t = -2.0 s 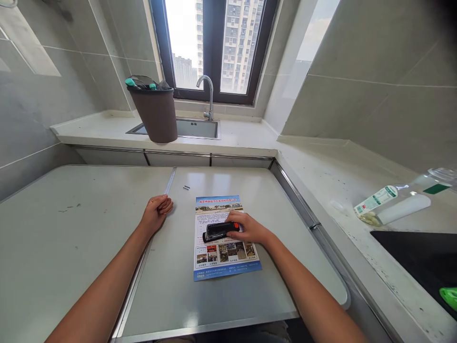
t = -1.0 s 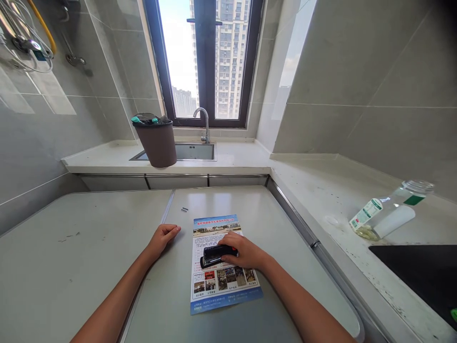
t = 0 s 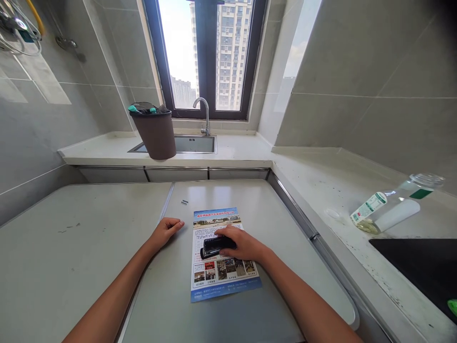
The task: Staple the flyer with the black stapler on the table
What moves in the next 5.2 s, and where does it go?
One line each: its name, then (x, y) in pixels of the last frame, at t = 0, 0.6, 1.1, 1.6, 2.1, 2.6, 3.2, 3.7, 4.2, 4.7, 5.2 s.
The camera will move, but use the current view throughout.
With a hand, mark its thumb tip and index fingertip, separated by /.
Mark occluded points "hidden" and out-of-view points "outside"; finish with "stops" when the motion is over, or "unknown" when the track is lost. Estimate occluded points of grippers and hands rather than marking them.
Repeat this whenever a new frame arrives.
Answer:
black stapler: (218, 247) (218, 240) (219, 240) (218, 242) (221, 240) (219, 236) (214, 238) (225, 234) (223, 242) (221, 239) (230, 245)
staple strips: hidden hidden hidden hidden hidden hidden hidden hidden (200, 229) (205, 228) (212, 233)
left hand: (184, 223)/(170, 232) (204, 252)/(204, 238) (203, 252)/(204, 245) (203, 252)/(202, 246) (203, 253)/(202, 245) (203, 249)/(204, 233) (196, 226)/(204, 226) (190, 219)/(192, 214) (198, 227)/(201, 228) (205, 231)/(207, 223) (213, 241)/(213, 234)
right hand: (222, 254)/(215, 235) (221, 248)/(217, 235) (236, 239)/(227, 235) (235, 240)/(228, 235) (231, 237)/(226, 232) (221, 242)/(219, 235) (220, 243)/(211, 244) (224, 239)/(223, 231) (229, 250)/(228, 246) (216, 245)/(210, 235) (217, 241)/(213, 243)

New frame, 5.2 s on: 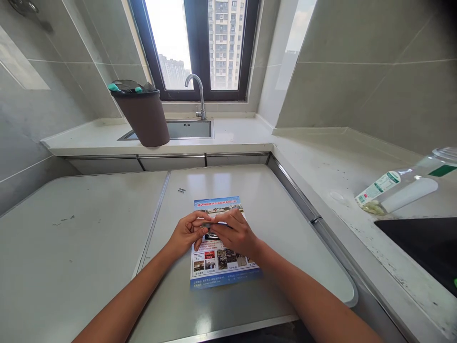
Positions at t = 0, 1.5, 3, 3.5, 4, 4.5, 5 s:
staple strips: (181, 191) (181, 191) (196, 213) (201, 227) hidden hidden hidden
staple strips: (208, 221) (248, 194) (249, 188) stops
left hand: (209, 229)/(210, 221) (178, 204)/(180, 203) (196, 219)/(198, 209) (200, 229)/(204, 225) (204, 234)/(207, 232) (205, 235)/(207, 234) (194, 236)/(200, 233)
right hand: (215, 229)/(210, 231) (250, 198)/(248, 200) (249, 201)/(245, 200) stops

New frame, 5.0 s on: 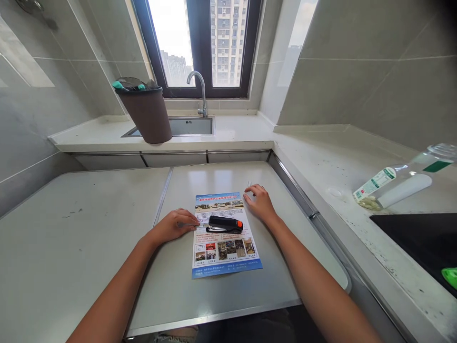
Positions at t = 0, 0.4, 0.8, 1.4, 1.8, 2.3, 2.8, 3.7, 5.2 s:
black stapler: (225, 224) (220, 225) (219, 230) (239, 196) (245, 193) (244, 199) (236, 204) (233, 204) (246, 196)
blue and white flyer: (224, 234) (224, 234) (224, 234) (223, 235) (224, 245) (219, 235) stops
left hand: (196, 229)/(201, 226) (202, 228)/(202, 225) (210, 231)/(207, 225) (202, 211)/(202, 199) (200, 211)/(204, 210) (198, 208)/(199, 204) (200, 211)/(201, 206) stops
right hand: (246, 196)/(243, 196) (218, 233)/(216, 225) (217, 238)/(214, 229) (240, 199)/(238, 191) (250, 195)/(245, 185) (247, 201)/(239, 192) (236, 206)/(227, 198) (234, 207)/(226, 200) (250, 199)/(250, 195)

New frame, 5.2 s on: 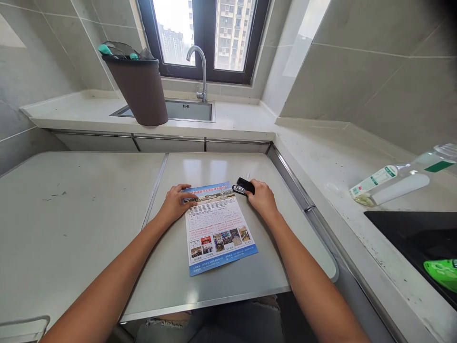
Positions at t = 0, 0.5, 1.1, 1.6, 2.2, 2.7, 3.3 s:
black stapler: (243, 187) (214, 202) (233, 210) (248, 210) (253, 212) (253, 212) (189, 215)
blue and white flyer: (216, 227) (214, 229) (242, 223) (256, 224) (257, 225) (255, 225) (193, 230)
left hand: (195, 202)/(197, 198) (193, 196)/(196, 193) (183, 187)/(186, 189) (182, 188)/(186, 190) (176, 184)/(180, 186) (141, 183)/(139, 187) (133, 184)/(131, 188)
right hand: (248, 190)/(248, 186) (219, 207)/(218, 200) (241, 216)/(236, 213) (256, 218)/(244, 209) (252, 184)/(255, 186) (248, 186)/(246, 176) (194, 190)/(190, 178)

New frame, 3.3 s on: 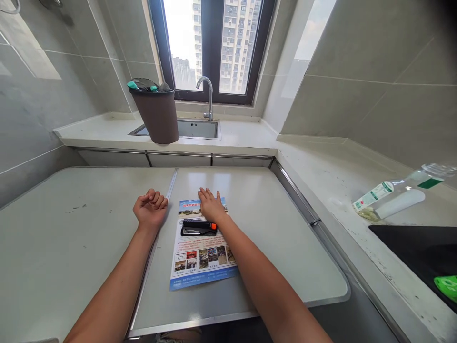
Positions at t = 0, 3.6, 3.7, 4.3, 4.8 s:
black stapler: (199, 228) (182, 229) stops
blue and white flyer: (203, 243) (182, 242) (182, 242) (182, 242) (187, 243)
left hand: (152, 197)/(149, 201) (161, 196)/(157, 201) (160, 195)/(156, 200) (161, 196)/(159, 201) (163, 195)/(160, 201)

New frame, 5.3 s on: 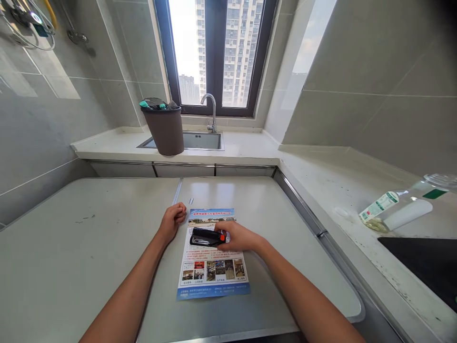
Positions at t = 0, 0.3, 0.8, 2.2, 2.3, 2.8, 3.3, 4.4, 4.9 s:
black stapler: (208, 237) (222, 236) (228, 234) (225, 235) (225, 235) (226, 228) (222, 228) (231, 214) (231, 229)
blue and white flyer: (212, 251) (229, 251) (235, 251) stops
left hand: (185, 209)/(184, 215) (208, 233)/(212, 229) (212, 244)/(216, 235) (211, 246)/(209, 238) (211, 246)/(209, 238) (210, 232)/(209, 226) (205, 216)/(210, 220) (204, 216)/(207, 214) (204, 214)/(207, 212)
right hand: (221, 248)/(218, 237) (234, 246)/(229, 235) (237, 242)/(231, 230) (240, 233)/(235, 234) (240, 229)/(234, 229) (228, 236)/(223, 225) (229, 231)/(220, 230) (236, 220)/(230, 213) (234, 237)/(230, 229)

